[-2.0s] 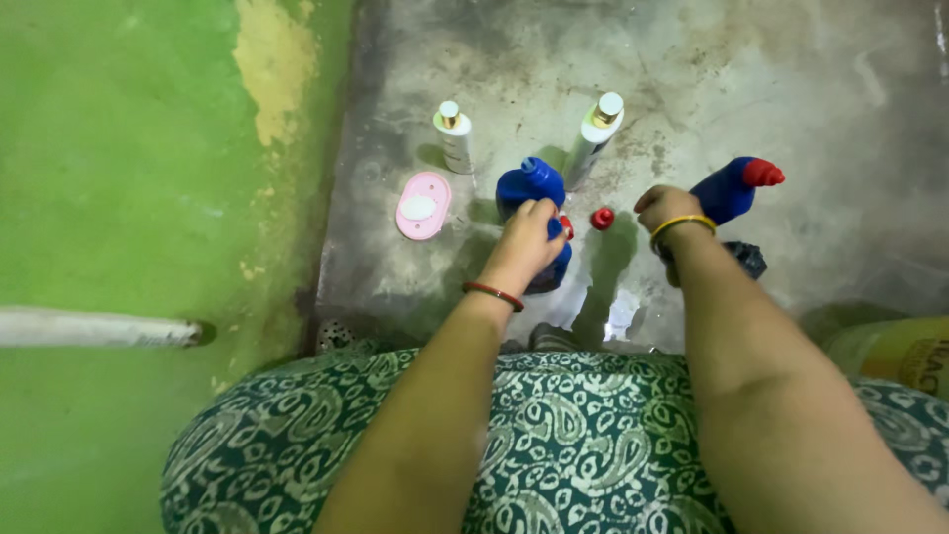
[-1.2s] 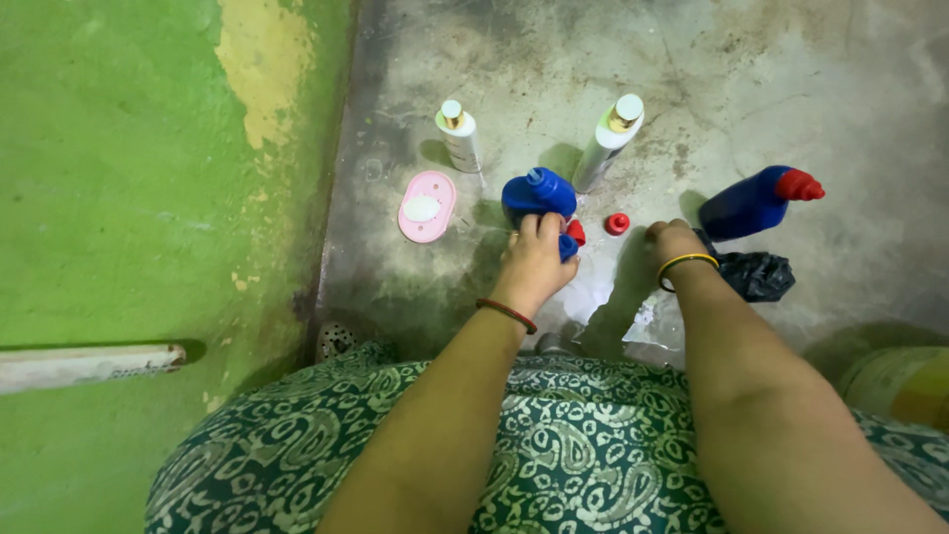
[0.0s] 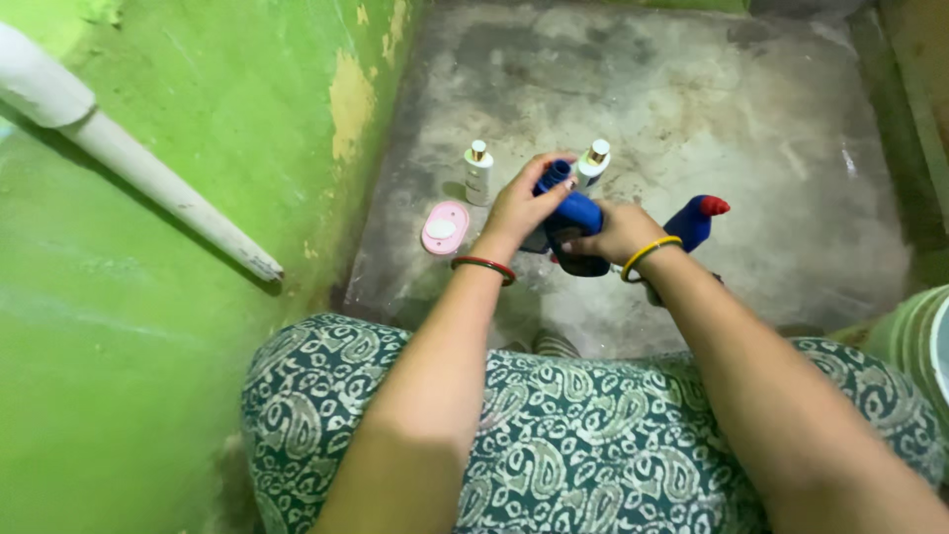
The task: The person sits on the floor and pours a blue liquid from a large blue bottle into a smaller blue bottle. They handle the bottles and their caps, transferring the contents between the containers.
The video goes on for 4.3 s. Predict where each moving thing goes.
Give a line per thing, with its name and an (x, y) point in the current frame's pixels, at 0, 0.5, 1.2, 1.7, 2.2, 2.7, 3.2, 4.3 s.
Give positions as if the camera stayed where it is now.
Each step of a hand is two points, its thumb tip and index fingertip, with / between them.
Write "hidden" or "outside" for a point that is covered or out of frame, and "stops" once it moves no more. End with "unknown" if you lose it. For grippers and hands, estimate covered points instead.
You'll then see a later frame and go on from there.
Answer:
small blue bottle with open angled neck: (575, 223) (575, 216) (494, 239) (490, 226) (493, 220) (495, 218) (513, 193) (574, 182)
crumpled black cloth: (715, 280) (715, 280) (715, 280) (715, 280) (715, 280) (715, 280) (698, 274) (651, 220)
left hand: (571, 185)/(570, 160) (570, 220)/(572, 188) (500, 243)/(493, 212) (493, 222)/(485, 204) (488, 205)/(480, 191) (491, 207)/(487, 193) (514, 175)/(514, 166) (569, 148)/(564, 140)
right hand: (568, 250)/(581, 216) (569, 244)/(582, 221) (572, 236)/(585, 211) (557, 242)/(573, 192) (567, 244)/(582, 197) (547, 240)/(548, 217) (640, 247)/(656, 251) (711, 162)/(684, 142)

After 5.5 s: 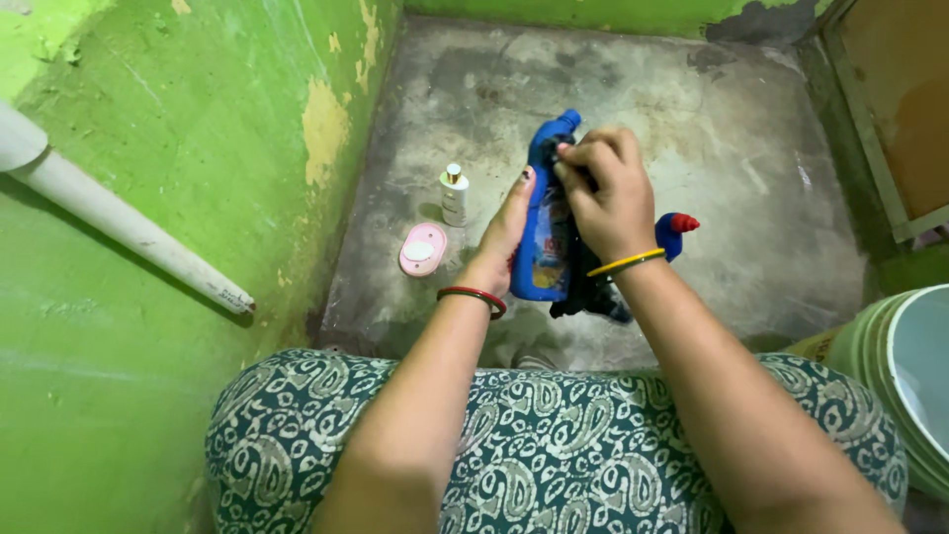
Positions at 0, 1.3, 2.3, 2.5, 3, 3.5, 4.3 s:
small blue bottle with open angled neck: (544, 218) (534, 209) (479, 172) (473, 163) (468, 159) (464, 154) (480, 161)
crumpled black cloth: (589, 274) (542, 300) (556, 273) (542, 285) (519, 280) (518, 283) (541, 292)
left hand: (523, 175)/(554, 182) (512, 174)/(525, 168) (439, 137)/(480, 131) (438, 134)/(455, 127) (416, 134)/(442, 117) (413, 128)/(445, 112) (459, 131)/(470, 124)
right hand: (556, 170)/(560, 161) (566, 177)/(569, 163) (535, 224)/(535, 208) (516, 245)/(515, 225) (528, 239)/(542, 224) (520, 242)/(533, 227) (535, 221)/(531, 203)

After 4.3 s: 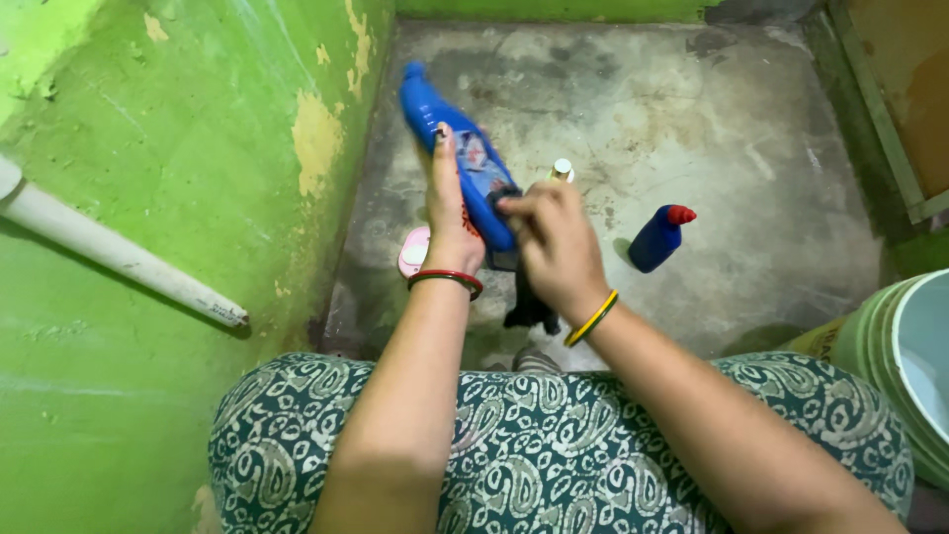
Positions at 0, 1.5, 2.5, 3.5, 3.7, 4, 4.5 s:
small blue bottle with open angled neck: (464, 163) (484, 163) (508, 175) (584, 193) (585, 196) (610, 236) (745, 275)
crumpled black cloth: (526, 294) (524, 277) (537, 292) (613, 334) stops
left hand: (439, 135)/(453, 127) (454, 134)/(524, 149) (472, 144)/(526, 160) (452, 154)/(514, 154) (479, 154)/(532, 155) (634, 238)/(626, 190) (777, 269)/(755, 218)
right hand: (520, 221)/(514, 203) (520, 224)/(505, 194) (531, 240)/(508, 226) (608, 225)/(589, 181) (610, 231)/(588, 192) (646, 271)/(631, 241) outside/(942, 326)

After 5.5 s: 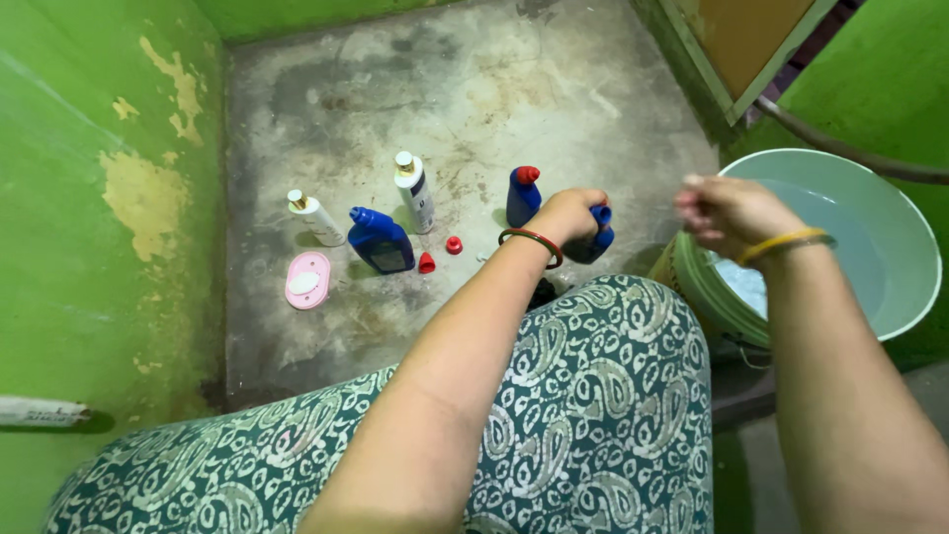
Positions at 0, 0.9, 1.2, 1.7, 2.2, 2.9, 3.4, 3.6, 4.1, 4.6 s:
small blue bottle with open angled neck: (592, 237) (589, 244) (577, 239) (574, 245) (550, 236) (505, 180) (394, 190) (385, 198) (384, 214) (384, 217)
left hand: (590, 231)/(604, 211) (603, 225)/(605, 205) (592, 218)/(596, 193) (587, 217)/(588, 190) (570, 212)/(570, 189) (536, 170)/(525, 133) (398, 201)/(411, 187) (402, 244)/(404, 220) (373, 286)/(366, 266) (333, 279)/(328, 281)
right hand: (690, 180)/(690, 201) (651, 176)/(638, 180) (745, 205)/(756, 207) (628, 165)/(615, 174) (730, 203)/(721, 211) (512, 198)/(512, 163) (394, 198)/(395, 172) (380, 207)/(382, 184) (377, 219)/(380, 200) (384, 218)/(387, 202)

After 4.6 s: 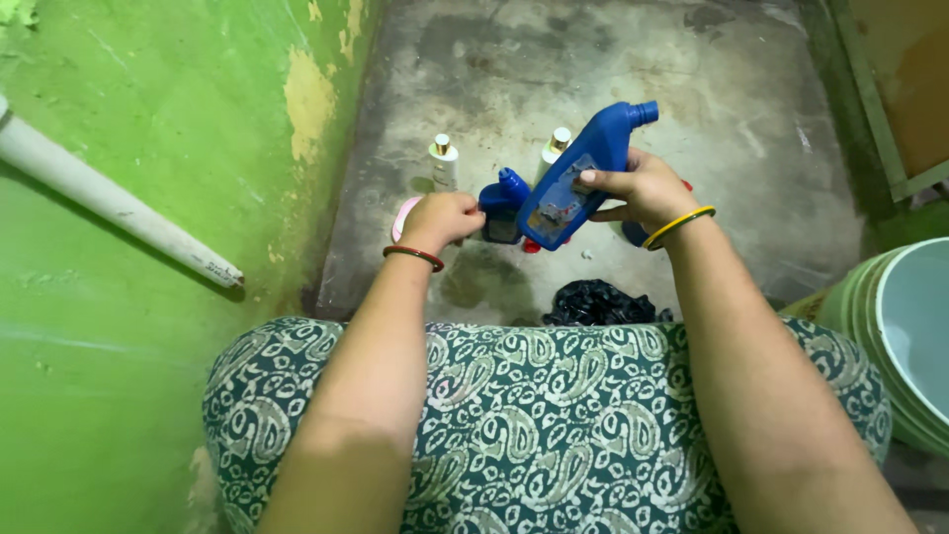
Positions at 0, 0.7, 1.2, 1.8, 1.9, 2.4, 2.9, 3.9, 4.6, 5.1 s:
small blue bottle with open angled neck: (580, 178) (510, 191) (454, 188) (454, 182) (453, 180) (442, 174) (495, 192) (503, 209) stops
large blue bottle with nozzle: (503, 208) (503, 208) (503, 208) (508, 200) (506, 196) (496, 168) (595, 111) (649, 118) stops
left hand: (477, 222)/(468, 222) (531, 219)/(485, 163) (478, 212)/(420, 163) (480, 202)/(418, 165) (478, 200)/(418, 164) (468, 201)/(408, 157) (517, 223)/(469, 140) (519, 236)/(489, 161) stops
right hand: (587, 179)/(584, 164) (510, 215)/(521, 193) (542, 229)/(562, 194) (507, 222)/(515, 191) (504, 216)/(515, 190) (492, 183)/(515, 159) (597, 146)/(620, 101) (648, 125)/(624, 111) stops

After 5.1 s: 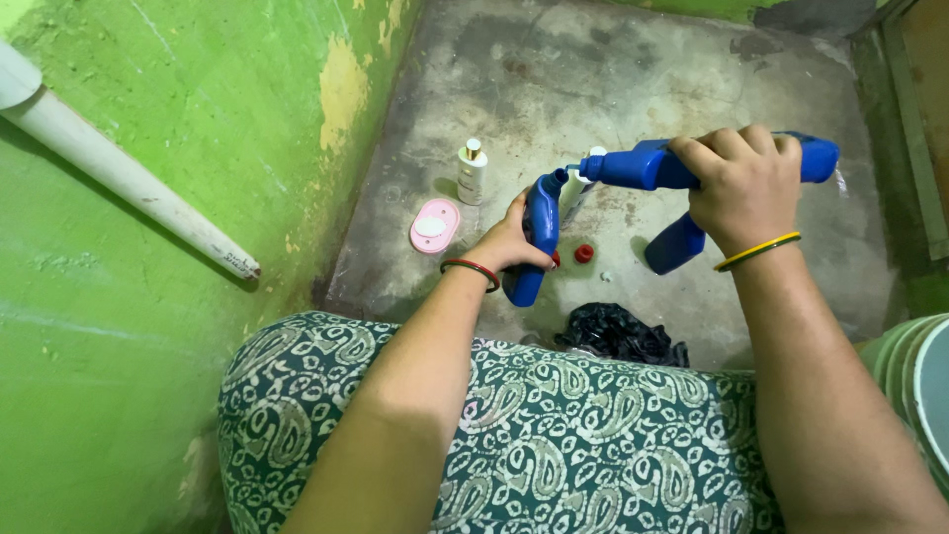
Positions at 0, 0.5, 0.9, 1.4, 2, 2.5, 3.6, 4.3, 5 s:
large blue bottle with nozzle: (709, 163) (713, 161) (715, 160) (718, 157) (717, 155) (719, 155) (723, 154) stops

